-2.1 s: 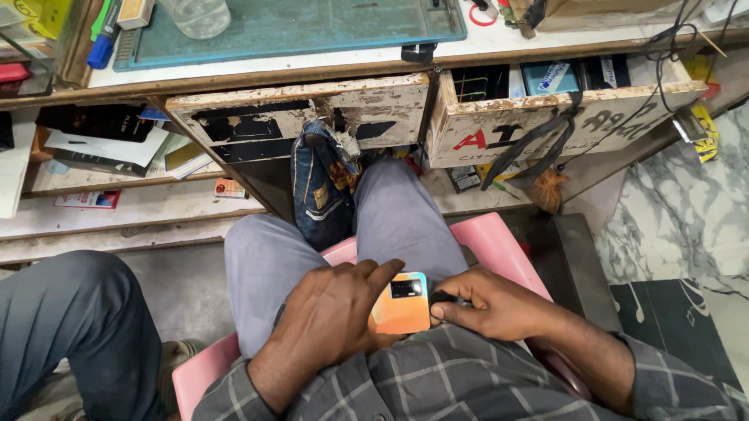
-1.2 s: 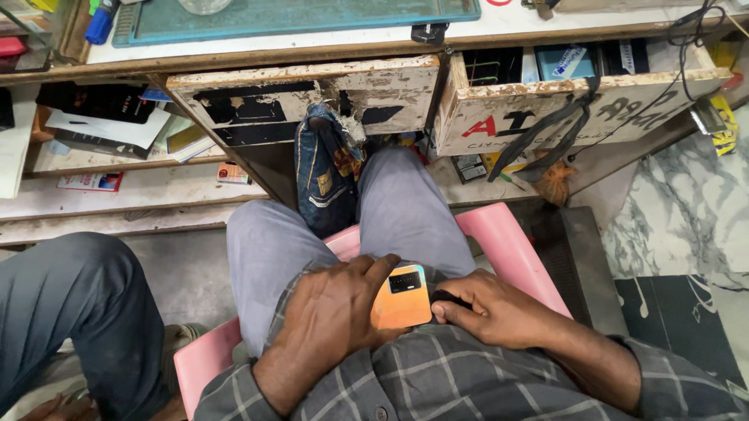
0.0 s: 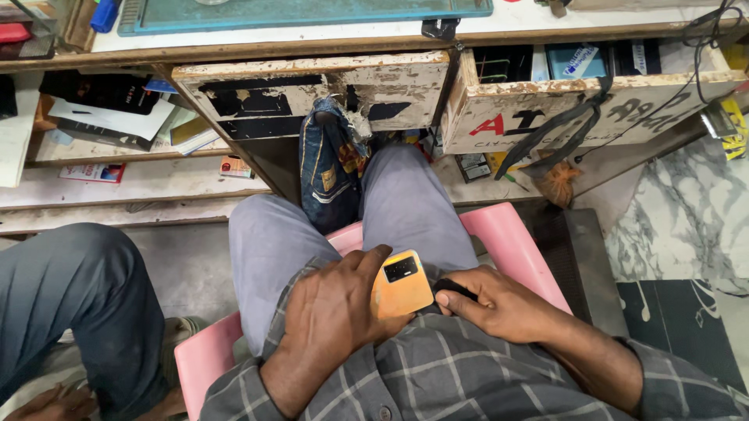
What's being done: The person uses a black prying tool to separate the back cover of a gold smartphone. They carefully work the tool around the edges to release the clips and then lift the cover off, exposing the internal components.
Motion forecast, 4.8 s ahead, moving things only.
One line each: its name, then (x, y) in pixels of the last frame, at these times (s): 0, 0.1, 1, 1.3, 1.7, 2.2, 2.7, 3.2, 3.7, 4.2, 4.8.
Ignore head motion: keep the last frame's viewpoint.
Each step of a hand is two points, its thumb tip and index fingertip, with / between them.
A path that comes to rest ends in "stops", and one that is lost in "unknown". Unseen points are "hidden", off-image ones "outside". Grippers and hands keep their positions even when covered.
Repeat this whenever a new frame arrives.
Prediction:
left hand: (407, 315)/(384, 248) (404, 316)/(384, 247) (402, 308)/(377, 241) (403, 310)/(378, 248) (405, 307)/(379, 247) (404, 306)/(374, 237) (406, 307)/(379, 245) (405, 310)/(379, 246) (406, 319)/(380, 254) (402, 303)/(375, 248) (409, 309)/(379, 246)
right hand: (438, 299)/(453, 313) (437, 300)/(452, 314) (438, 286)/(442, 304) (433, 285)/(442, 304) (436, 287)/(444, 304) (441, 282)/(440, 296) (439, 284)/(453, 297) (433, 288)/(449, 298) (435, 293)/(444, 310) (443, 287)/(443, 300) (440, 280)/(451, 285)

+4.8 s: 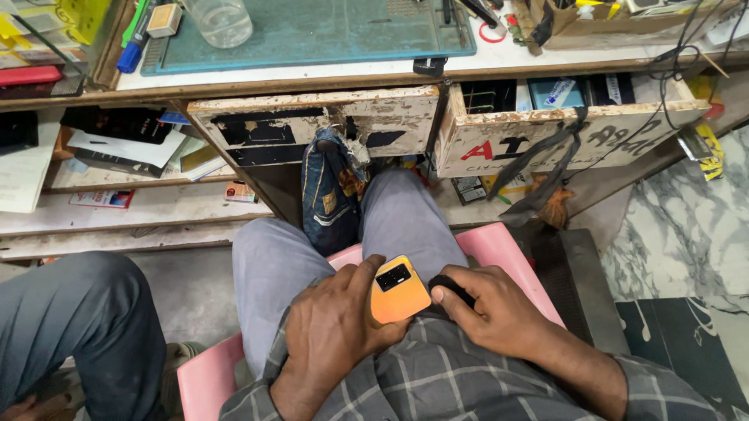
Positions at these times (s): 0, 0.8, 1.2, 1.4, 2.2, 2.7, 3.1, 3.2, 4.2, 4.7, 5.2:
gold smartphone: (389, 297) (388, 294) (388, 294) (388, 295) (389, 296) (397, 300) stops
black prying tool: (449, 287) (448, 286) (446, 291) (444, 290) (451, 264) (450, 266) (452, 272) (452, 272) (441, 253) (431, 254) (427, 257)
left hand: (406, 319)/(377, 259) (404, 318)/(376, 255) (404, 318)/(376, 256) (404, 317)/(375, 259) (404, 323)/(379, 258) (409, 333)/(388, 257) (409, 331)/(388, 261) (408, 333)/(387, 263) (413, 334)/(396, 261) (413, 332)/(389, 253) (414, 331)/(384, 241)
right hand: (435, 291)/(446, 296) (435, 291)/(447, 293) (432, 293)/(441, 293) (429, 291)/(436, 289) (437, 268)/(432, 266) (434, 271)/(439, 263) (431, 271)/(432, 265) (432, 270)/(430, 262) (426, 268)/(422, 259) (413, 268)/(408, 262) (409, 269)/(404, 259)

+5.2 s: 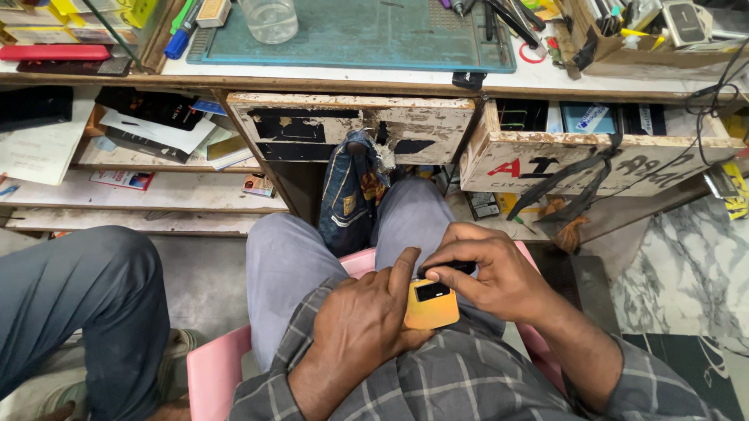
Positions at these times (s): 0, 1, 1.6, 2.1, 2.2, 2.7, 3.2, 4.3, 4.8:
gold smartphone: (419, 309) (408, 305) (398, 304) (399, 305) (399, 304) (399, 302) (401, 300) (386, 299) (394, 303)
left hand: (429, 341)/(407, 249) (424, 340)/(397, 279) (390, 297)/(365, 286) (403, 297)/(371, 283) (403, 296)/(371, 283) (401, 296)/(370, 278) (407, 293)/(377, 273) (401, 299)/(380, 260) (408, 304)/(392, 261)
right hand: (432, 278)/(427, 268) (433, 277)/(429, 271) (439, 281)/(440, 277) (436, 284)/(435, 280) (436, 285)/(434, 283) (433, 284)/(434, 284) (428, 281)/(428, 279) (427, 285)/(424, 286) (424, 277)/(422, 275)

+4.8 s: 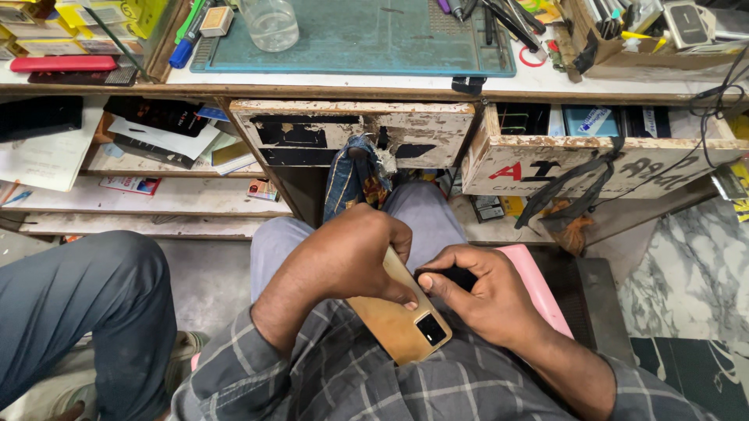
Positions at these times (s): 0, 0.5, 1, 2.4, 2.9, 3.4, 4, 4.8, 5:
gold smartphone: (393, 308) (399, 298) (414, 302) (427, 309) (426, 311) (429, 314) (432, 314) (437, 309) (439, 309)
black prying tool: (448, 277) (453, 268) (465, 275) (477, 272) (473, 269) (473, 263) (475, 248) (485, 243) (485, 241)
left hand: (407, 309)/(391, 265) (412, 293)/(416, 227) (437, 296)/(409, 244) (461, 299)/(432, 247) (457, 292)/(434, 251) (457, 286)/(434, 258) (466, 293)/(445, 258) (477, 284)/(454, 248) (478, 284)/(454, 240)
right hand: (424, 281)/(422, 279) (429, 274)/(428, 273) (444, 280)/(441, 283) (456, 274)/(460, 293) (454, 270)/(459, 283) (452, 263)/(462, 283) (454, 249)/(468, 262) (468, 249)/(473, 255) (467, 247)/(470, 254)

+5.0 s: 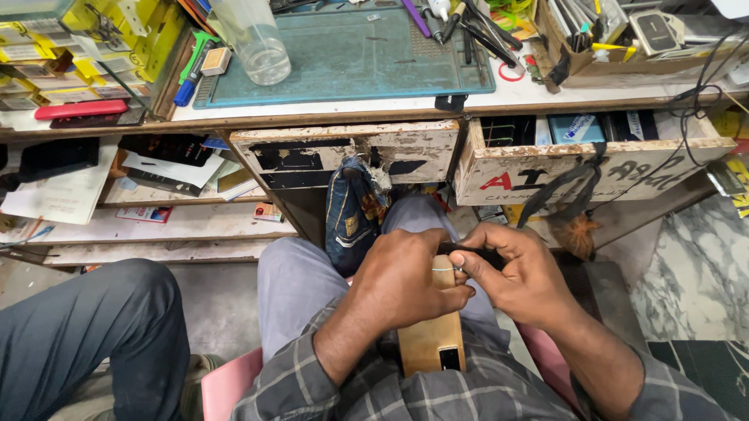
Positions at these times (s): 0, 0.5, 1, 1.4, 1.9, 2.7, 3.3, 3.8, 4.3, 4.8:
gold smartphone: (431, 320) (433, 289) (435, 284) (440, 287) (455, 291) (454, 299) (468, 301) (351, 359) (358, 356) (374, 388)
black prying tool: (472, 251) (484, 241) (486, 268) (487, 272) (486, 265) (500, 275) (445, 268) (420, 265) (420, 292) (419, 344)
left hand: (467, 294)/(443, 252) (486, 287)/(411, 214) (468, 294)/(418, 261) (468, 288)/(420, 269) (476, 300)/(437, 267) (472, 325)/(434, 274) (479, 328)/(463, 247) (340, 354)/(341, 328) (365, 365)/(358, 325) (395, 413)/(357, 360)
right hand: (455, 258)/(459, 265) (472, 247)/(476, 250) (472, 270)/(482, 277) (469, 273)/(476, 272) (461, 266)/(468, 268) (484, 277)/(491, 285) (467, 280)/(467, 272) (397, 264)/(400, 261) unknown

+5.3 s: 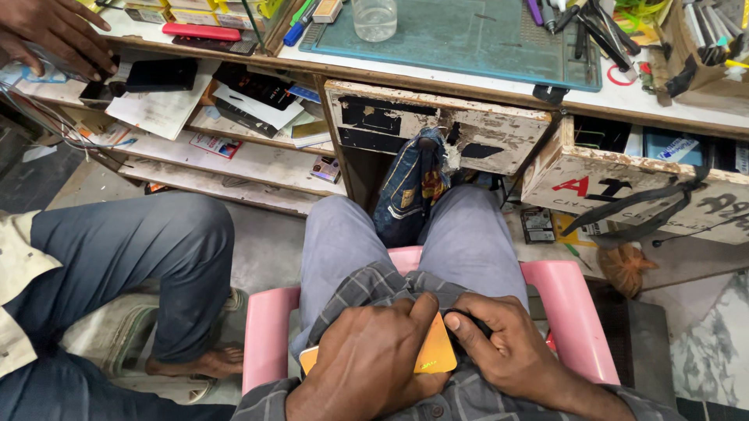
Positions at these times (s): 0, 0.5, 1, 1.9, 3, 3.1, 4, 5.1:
gold smartphone: (427, 352) (430, 351) (432, 351) (432, 357) (439, 358) (438, 358) (407, 334) (405, 303)
black prying tool: (470, 319) (472, 315) (473, 321) (469, 319) (471, 317) (469, 317) (487, 300) (483, 320)
left hand: (441, 386)/(416, 319) (442, 381)/(418, 318) (446, 383)/(418, 321) (443, 383)/(420, 319) (448, 382)/(420, 327) (448, 379)/(422, 322) (389, 352)/(373, 316) (410, 290)/(384, 264)
right hand: (449, 319)/(452, 329) (447, 314)/(456, 329) (456, 326)/(462, 341) (451, 320)/(459, 336) (456, 318)/(468, 326) (455, 318)/(464, 324) (456, 312)/(457, 316) (472, 324)/(489, 334)

